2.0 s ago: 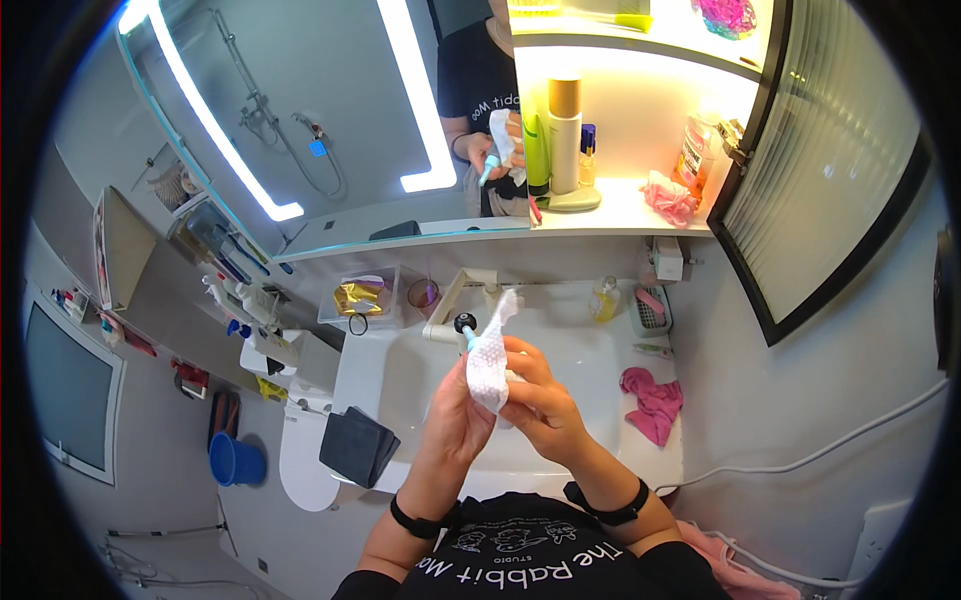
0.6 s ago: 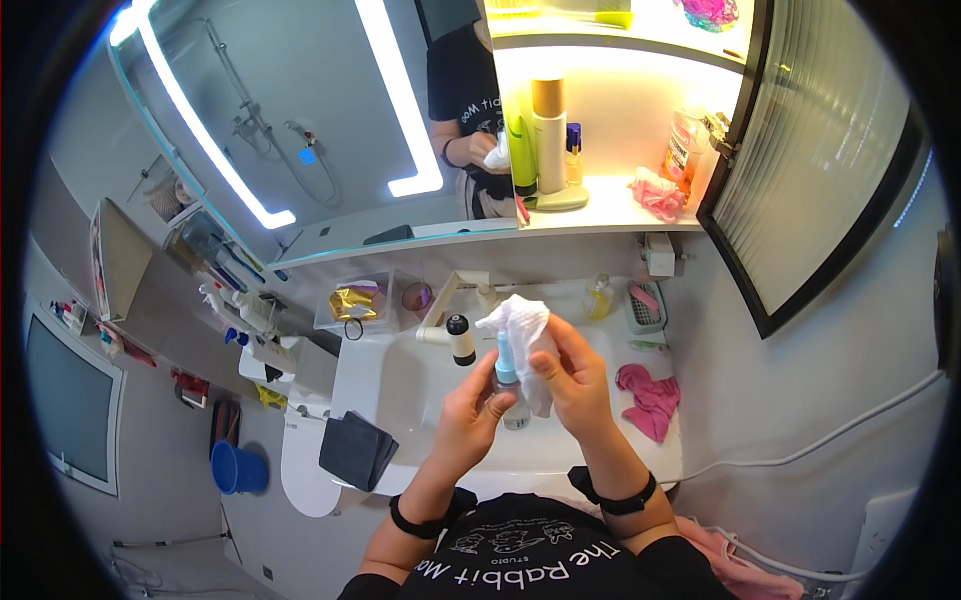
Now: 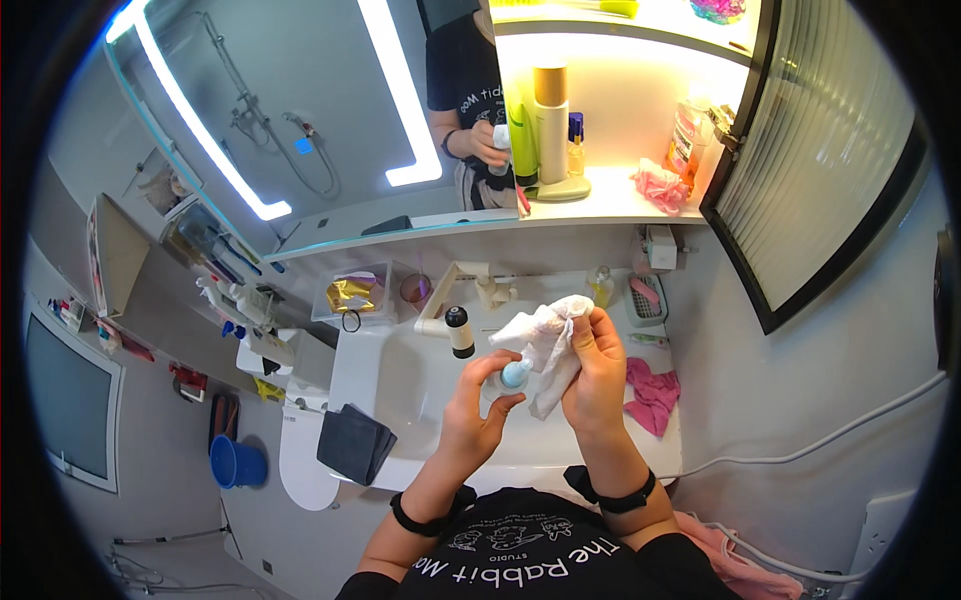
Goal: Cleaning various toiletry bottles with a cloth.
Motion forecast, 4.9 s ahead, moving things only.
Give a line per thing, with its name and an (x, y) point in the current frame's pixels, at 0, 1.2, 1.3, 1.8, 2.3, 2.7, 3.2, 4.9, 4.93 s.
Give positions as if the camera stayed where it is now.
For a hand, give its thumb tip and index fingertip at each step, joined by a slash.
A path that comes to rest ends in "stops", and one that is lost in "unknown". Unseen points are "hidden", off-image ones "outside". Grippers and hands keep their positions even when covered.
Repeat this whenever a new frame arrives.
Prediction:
white cleaning cloth: (551, 342) (482, 340) (472, 339) (527, 330) (517, 350) (504, 368) (533, 345) (546, 349) (551, 349)
small clear bottle with light blue nozzle: (512, 376) (481, 380) (467, 351) (474, 349) (527, 369) (519, 389) (497, 337) (518, 380) (521, 381)
left hand: (524, 394)/(507, 362) (485, 366)/(474, 326) (474, 358)/(465, 322) (464, 350)/(464, 315) (516, 395)/(537, 394) (488, 390)/(537, 394) (504, 359)/(475, 349) (480, 354)/(521, 342) (486, 358)/(528, 346)
right hand: (583, 317)/(565, 314) (508, 375)/(494, 347) (497, 380)/(477, 354) (533, 351)/(529, 316) (537, 363)/(525, 330) (528, 387)/(504, 358) (531, 352)/(525, 342) (524, 368)/(506, 351) (519, 375)/(504, 356)

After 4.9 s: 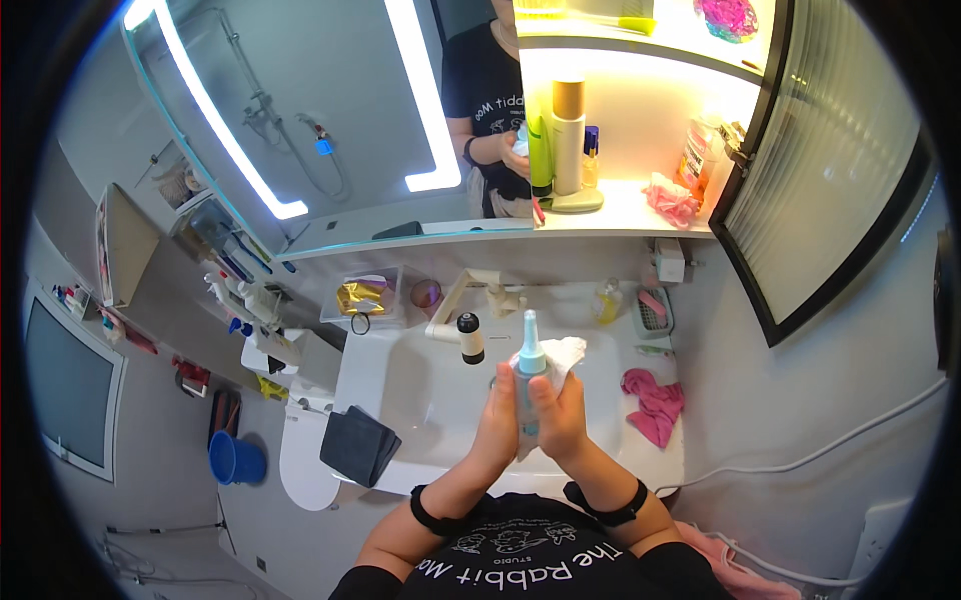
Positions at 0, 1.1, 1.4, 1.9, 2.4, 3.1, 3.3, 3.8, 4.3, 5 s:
white cleaning cloth: (560, 357) (513, 433) (486, 404) (538, 374) (496, 415) (471, 449) (458, 455) (457, 458) (431, 445) (419, 440)
small clear bottle with light blue nozzle: (530, 387) (522, 387) (501, 387) (560, 348) (507, 406) (479, 434) (467, 446) (445, 453) (435, 438) (462, 441)
left hand: (496, 364)/(537, 353) (489, 363)/(533, 390) (469, 377)/(492, 401) (546, 388)/(531, 352) (488, 377)/(511, 402) (464, 409)/(501, 413) (447, 404)/(491, 420) (452, 406)/(494, 399) (412, 402)/(441, 376) (402, 448)/(428, 405)
right hand: (529, 381)/(514, 362) (519, 391)/(518, 352) (493, 406)/(493, 365) (552, 348)/(561, 337) (492, 418)/(507, 391) (479, 446)/(512, 406) (476, 461)/(503, 416) (436, 459)/(448, 435) (431, 448)/(457, 419) (464, 439)/(463, 414)

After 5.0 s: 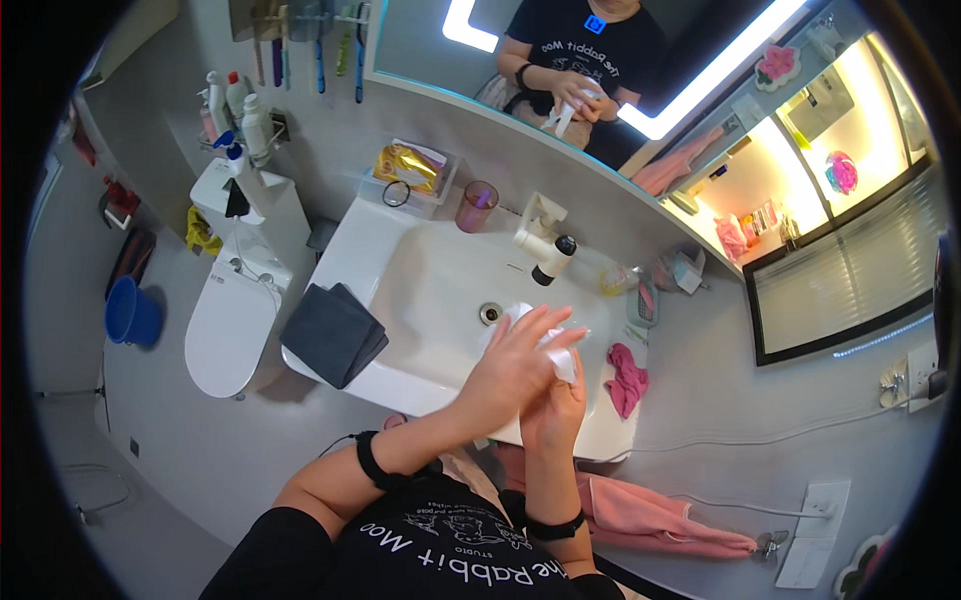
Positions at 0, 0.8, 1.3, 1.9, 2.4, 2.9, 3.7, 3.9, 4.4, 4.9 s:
white cleaning cloth: (550, 348) (536, 305) (530, 344) (522, 361) (568, 365) (585, 313) (573, 332) (533, 323) (498, 353) (494, 358)
small clear bottle with light blue nozzle: (551, 360) (551, 341) (554, 344) (534, 347) (582, 351) (612, 331) (654, 332) (738, 260) (710, 197) (717, 195)
left hand: (536, 353)/(562, 313) (516, 296)/(553, 318) (536, 359)/(544, 327) (541, 360)/(556, 356) (576, 335)/(589, 357) (586, 309)/(603, 307) (560, 267)/(567, 300) (509, 249)/(524, 289) (474, 277)/(490, 315) (475, 284)/(488, 320)
right hand: (565, 358)/(552, 332) (540, 362)/(570, 337) (539, 376)/(571, 337) (508, 393)/(531, 352) (554, 401)/(567, 366) (580, 364)/(584, 330) (624, 372)/(629, 339) (712, 263)/(727, 254) (690, 200)/(704, 200) (718, 225)/(730, 223)

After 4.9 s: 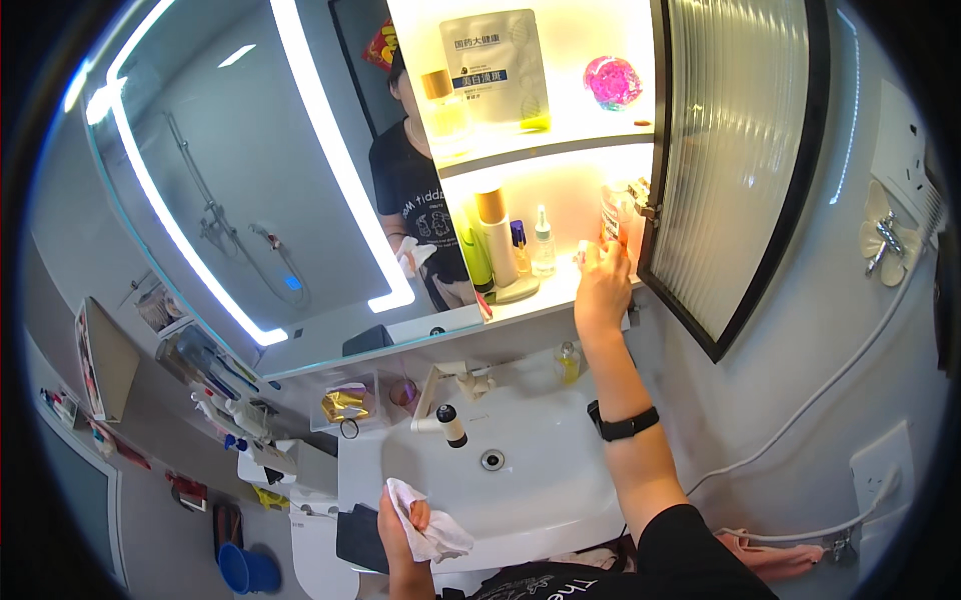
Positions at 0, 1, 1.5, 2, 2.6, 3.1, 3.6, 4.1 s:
white cleaning cloth: (428, 526) (446, 509) (400, 469) (428, 429) (349, 453) (424, 436) (463, 419) (439, 444)
Listerine mouthwash bottle: (616, 214) (614, 210) (507, 405) (488, 476) (475, 481) (481, 482) (513, 457) (500, 464)
left hand: (384, 486)/(405, 505) (401, 466)/(428, 483) (333, 469)/(383, 451) (431, 437)/(444, 413) (353, 476)/(376, 449) (381, 428)/(432, 422) (498, 450)/(478, 427) (490, 467)/(459, 437)
right hand: (582, 262)/(590, 248) (604, 240)/(624, 238) (530, 429)/(524, 397) (507, 499)/(503, 459) (505, 495)/(502, 461) (503, 495)/(505, 459) (539, 465)/(548, 428) (506, 459)/(515, 437)

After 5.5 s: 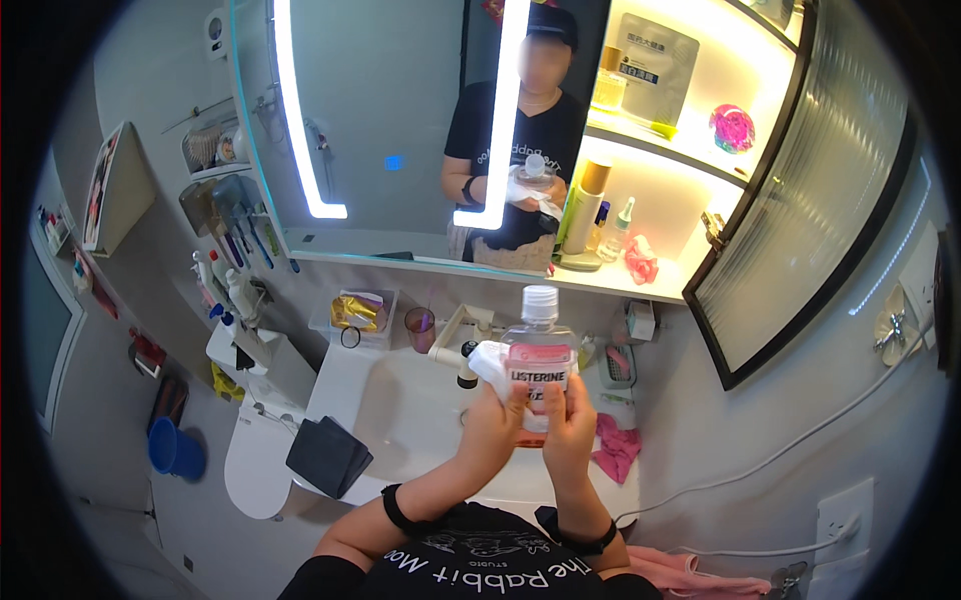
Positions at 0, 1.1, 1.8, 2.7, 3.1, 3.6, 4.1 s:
white cleaning cloth: (490, 366) (551, 419) (483, 379) (452, 375) (456, 377) (536, 428) (521, 389)
Listerine mouthwash bottle: (538, 372) (540, 358) (523, 398) (497, 398) (504, 394) (562, 360) (523, 378)
left hand: (528, 388)/(516, 368) (548, 456)/(560, 422) (494, 371)/(535, 337) (462, 363)/(473, 356) (469, 343)/(513, 351) (559, 421)/(553, 370) (542, 387)/(544, 336)
right hand: (554, 383)/(545, 379) (611, 377)/(558, 371) (554, 384)/(526, 388) (485, 463)/(475, 401) (499, 432)/(501, 392) (539, 388)/(559, 358) (521, 407)/(541, 370)

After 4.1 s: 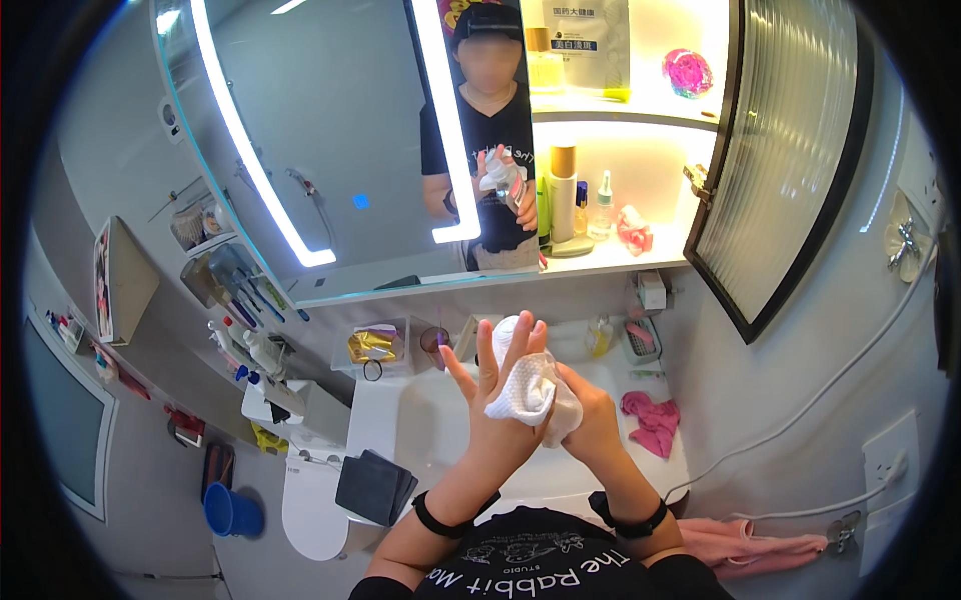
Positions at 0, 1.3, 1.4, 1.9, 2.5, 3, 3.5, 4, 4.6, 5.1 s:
white cleaning cloth: (529, 390) (520, 395) (526, 403) (477, 384) (429, 400) (427, 430) (405, 492) (458, 469) (504, 470) (496, 436)
Listerine mouthwash bottle: (533, 378) (624, 335) (587, 342) (547, 387) (480, 423) (492, 457) (479, 531) (503, 522) (530, 475) (546, 463)
left hand: (550, 383)/(540, 333) (537, 408)/(542, 381) (516, 384)/(541, 366) (445, 379)/(472, 360) (415, 396)/(447, 378) (441, 436)/(441, 417) (398, 519)/(415, 491) (459, 476)/(465, 463) (534, 502)/(546, 479) (534, 459)/(537, 444)
right hand: (538, 407)/(549, 366) (638, 341)/(589, 323) (579, 367)/(557, 327) (515, 426)/(524, 388) (478, 458)/(482, 423) (495, 481)/(499, 451) (490, 541)/(486, 513) (501, 528)/(506, 504) (532, 497)/(537, 484) (532, 469)/(536, 435)

